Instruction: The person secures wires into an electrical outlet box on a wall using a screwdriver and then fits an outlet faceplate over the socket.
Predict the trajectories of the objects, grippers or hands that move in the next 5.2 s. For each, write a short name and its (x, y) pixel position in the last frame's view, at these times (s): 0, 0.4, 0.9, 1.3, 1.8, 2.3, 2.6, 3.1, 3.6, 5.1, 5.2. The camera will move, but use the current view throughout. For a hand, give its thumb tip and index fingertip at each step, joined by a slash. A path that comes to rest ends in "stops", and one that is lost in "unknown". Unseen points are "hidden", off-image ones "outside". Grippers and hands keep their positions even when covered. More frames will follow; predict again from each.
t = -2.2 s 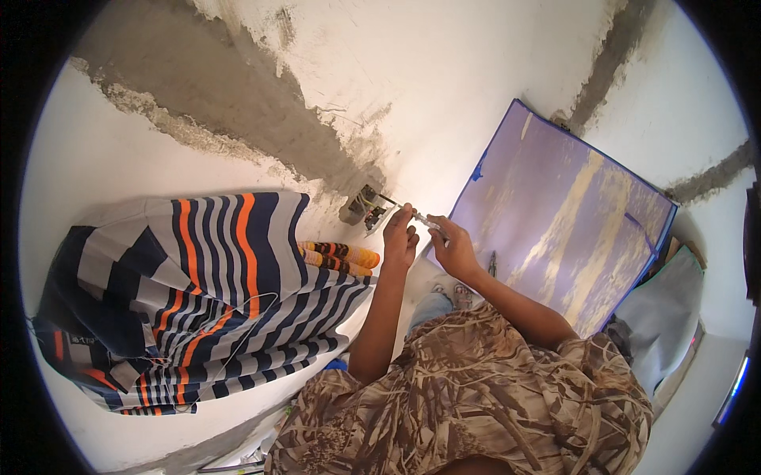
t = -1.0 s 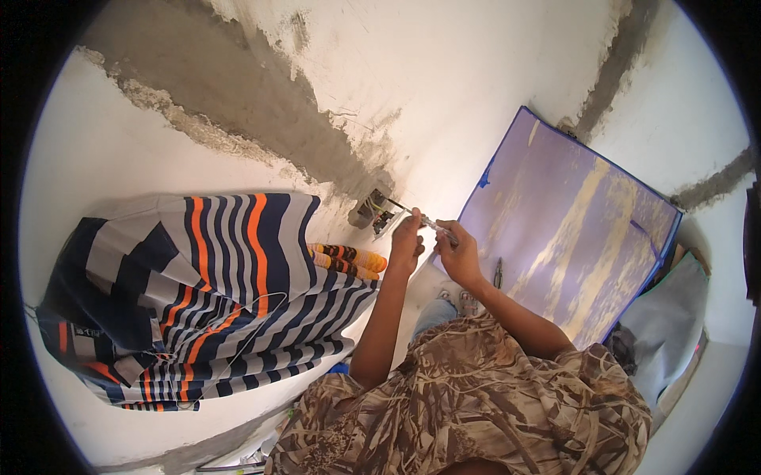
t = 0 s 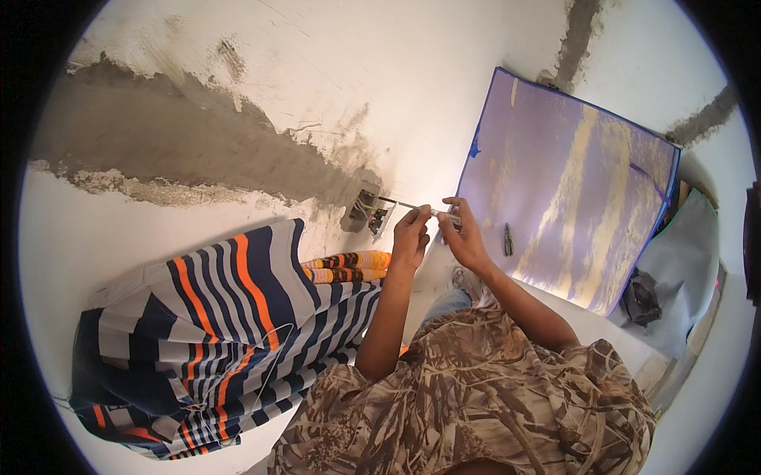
left hand: (426, 208)/(425, 215) (431, 209)/(422, 223) (432, 208)/(424, 220) (432, 208)/(425, 220) (432, 207)/(424, 219) (432, 207)/(424, 219) (431, 208)/(427, 221) (430, 211)/(432, 216) (427, 212)/(434, 213) (439, 197)/(446, 214) (439, 196)/(445, 215)

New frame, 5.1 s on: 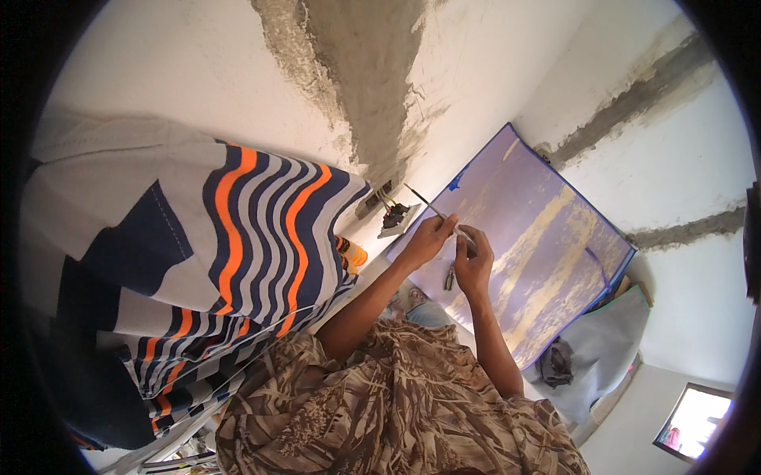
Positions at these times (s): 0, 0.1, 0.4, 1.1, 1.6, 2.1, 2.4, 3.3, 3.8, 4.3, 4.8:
left hand: (454, 217)/(449, 235) (453, 216)/(448, 235) (442, 217)/(438, 238) (443, 219)/(438, 238) (444, 216)/(438, 237) (442, 223)/(442, 233) (447, 219)/(438, 235) (450, 215)/(432, 243) (450, 220)/(445, 232) (448, 221)/(443, 237) (449, 214)/(435, 239)

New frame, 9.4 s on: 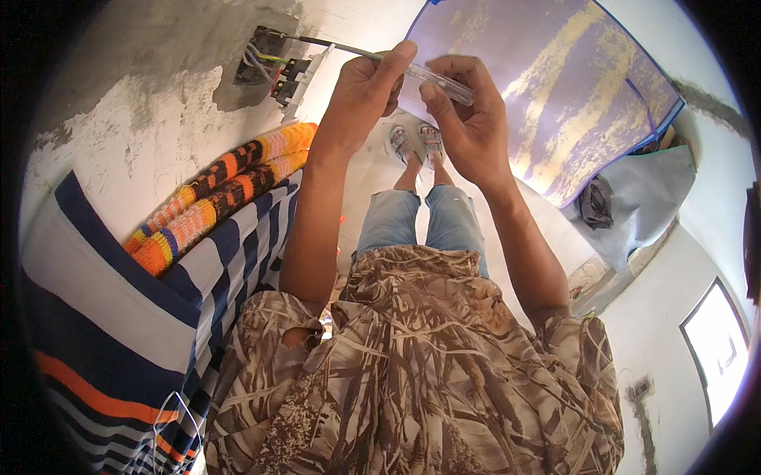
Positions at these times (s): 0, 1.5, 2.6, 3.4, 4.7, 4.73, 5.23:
clear-handled tester screwdriver: (386, 61) (382, 64) (389, 63) (386, 69) (390, 182) (387, 184) (375, 193)
left hand: (405, 57)/(395, 82) (406, 64)/(401, 89) (402, 55)/(400, 88) (396, 62)/(401, 86) (402, 184)/(399, 194) (399, 185)/(396, 195) (384, 189)/(383, 205)
right hand: (436, 78)/(432, 72) (440, 83)/(431, 83) (431, 82)/(429, 77) (427, 94)/(427, 86) (291, 41)/(309, 36) (291, 41)/(309, 36) (294, 35)/(300, 40)

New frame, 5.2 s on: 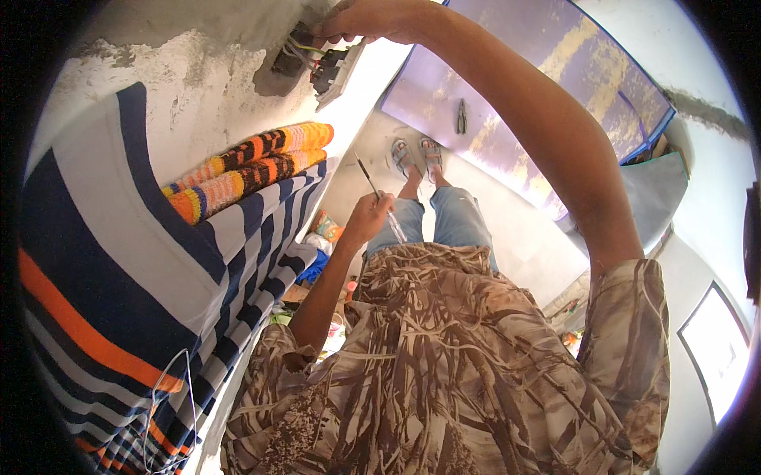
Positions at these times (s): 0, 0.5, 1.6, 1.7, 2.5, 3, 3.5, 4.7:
clear-handled tester screwdriver: (380, 199) (382, 204) (384, 193) (384, 193) (379, 195) (377, 196) (373, 193) (357, 173)
left hand: (390, 195)/(388, 211) (389, 196)/(387, 216) (393, 184)/(392, 202) (392, 184)/(391, 202) (388, 186)/(387, 203) (386, 187)/(385, 204) (381, 183)/(386, 197) (355, 164)/(357, 170)
right hand: (318, 36)/(321, 42) (331, 23)/(331, 29) (323, 34)/(333, 43) (323, 34)/(332, 42) (331, 31)/(335, 35) (328, 33)/(335, 32) (426, 53)/(430, 55) (436, 88)/(432, 84)

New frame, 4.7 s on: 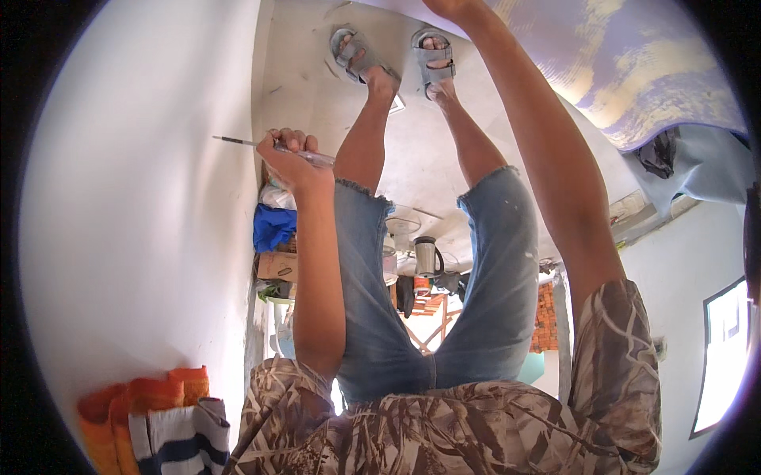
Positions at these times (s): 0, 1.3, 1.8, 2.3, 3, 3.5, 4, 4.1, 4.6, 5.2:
clear-handled tester screwdriver: (278, 147) (298, 151) (287, 153) (282, 153) (274, 159) (273, 153) (270, 154) (270, 153) stops
left hand: (270, 133)/(277, 142) (286, 131)/(302, 126) (275, 134)/(285, 122) (268, 134)/(280, 121) (262, 139)/(273, 127) (261, 135)/(275, 121) (259, 136)/(274, 123) (260, 134)/(274, 120) (263, 129)/(277, 115) (262, 128)/(276, 117)

